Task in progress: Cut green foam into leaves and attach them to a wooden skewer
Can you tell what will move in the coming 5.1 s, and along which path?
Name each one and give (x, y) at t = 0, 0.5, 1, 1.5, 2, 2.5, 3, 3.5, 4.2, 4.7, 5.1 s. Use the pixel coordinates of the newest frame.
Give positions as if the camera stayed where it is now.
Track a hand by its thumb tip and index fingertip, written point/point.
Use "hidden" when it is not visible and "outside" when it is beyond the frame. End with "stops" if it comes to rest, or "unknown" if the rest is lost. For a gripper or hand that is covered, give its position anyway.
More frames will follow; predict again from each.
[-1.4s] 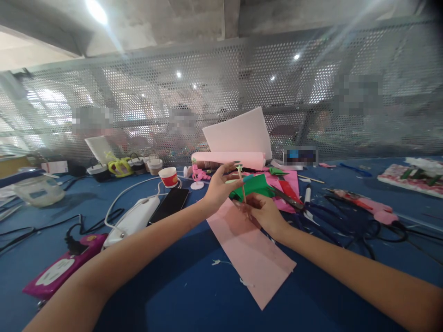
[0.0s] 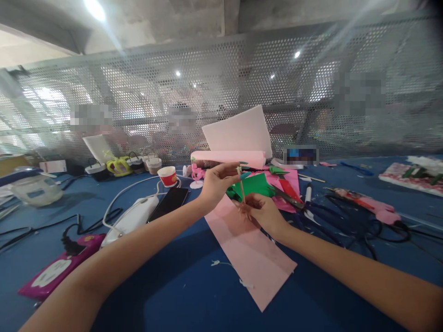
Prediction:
left hand: (244, 177)/(240, 165) (244, 180)/(234, 155) (240, 176)/(242, 154) (238, 173)/(239, 159) (239, 174)/(239, 160) (239, 179)/(241, 161) (227, 167)/(236, 157) (226, 166)/(242, 162) (227, 166)/(244, 165) stops

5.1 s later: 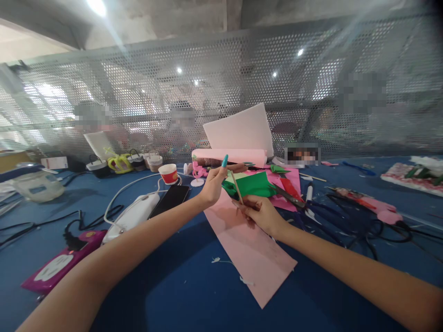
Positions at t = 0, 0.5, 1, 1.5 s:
left hand: (227, 163)/(244, 166) (237, 170)/(239, 151) (239, 172)/(243, 161) (243, 177)/(238, 155)

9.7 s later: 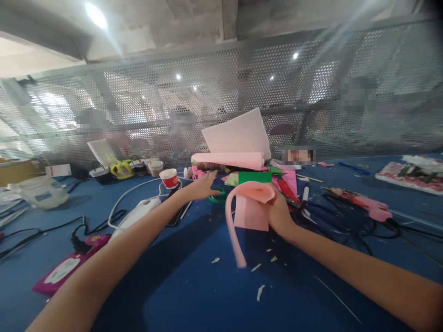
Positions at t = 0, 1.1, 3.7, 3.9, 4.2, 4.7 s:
wooden skewer with a small pale bud: (186, 209) (186, 209) (209, 197) (207, 196) (210, 195) (238, 177)
long light pink sheet: hidden (222, 211) (231, 220) (231, 221) (233, 230) (233, 230)
thin curled green strip: (217, 197) (209, 162) (244, 188) (244, 187) (244, 187) (264, 175)
left hand: (219, 192)/(219, 171) (221, 170)/(222, 169) (202, 204)/(204, 192) (201, 203)/(205, 188) (204, 200)/(206, 185) (239, 182)/(233, 162)

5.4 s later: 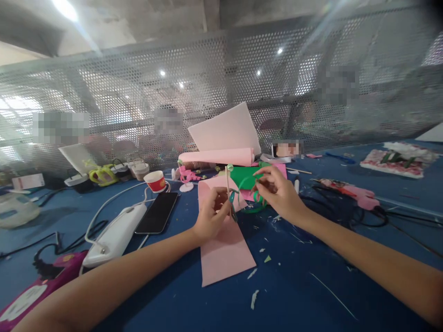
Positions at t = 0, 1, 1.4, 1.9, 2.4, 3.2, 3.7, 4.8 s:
wooden skewer with a small pale bud: (229, 191) (230, 195) (230, 196) (231, 196) (231, 196) (231, 197) (226, 199) (239, 210)
thin curled green strip: (253, 194) (256, 192) (256, 197) (255, 184) (249, 202) (248, 206) (257, 171) (250, 194)
left hand: (232, 199)/(231, 194) (233, 199)/(231, 197) (234, 200)/(231, 198) (234, 201)/(232, 197) (235, 201)/(233, 199) (233, 203)/(232, 198) (230, 195)/(225, 187) (248, 221)/(245, 189)
right hand: (255, 186)/(256, 176) (262, 187)/(275, 195) (267, 213)/(272, 194) (262, 196)/(259, 190) (265, 197)/(248, 189) (256, 210)/(254, 207) (267, 171)/(268, 175) (250, 199)/(249, 191)

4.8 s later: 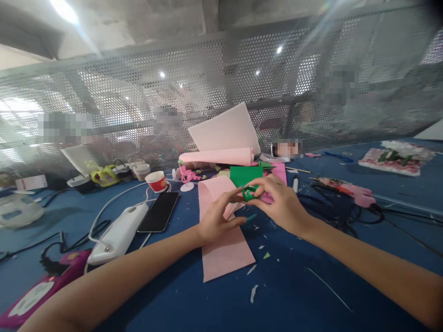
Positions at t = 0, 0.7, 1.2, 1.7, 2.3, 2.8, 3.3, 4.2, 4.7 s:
wooden skewer with a small pale bud: (239, 208) (241, 216) (244, 209) (248, 211) (252, 214) (253, 214) (253, 213) (248, 209) (246, 209)
thin curled green strip: (249, 193) (236, 210) (243, 205) (243, 202) (245, 203) (245, 202) (244, 202) (242, 200) (240, 200)
left hand: (247, 219)/(245, 188) (248, 217)/(244, 202) (243, 210)/(241, 210) unknown
right hand: (249, 197)/(248, 190) (238, 212)/(239, 205) (246, 194)/(252, 189) (252, 182)/(264, 179) (256, 177)/(264, 178) (258, 181)/(256, 183) (253, 182)/(259, 183) (248, 200)/(243, 194) (250, 200)/(249, 182)

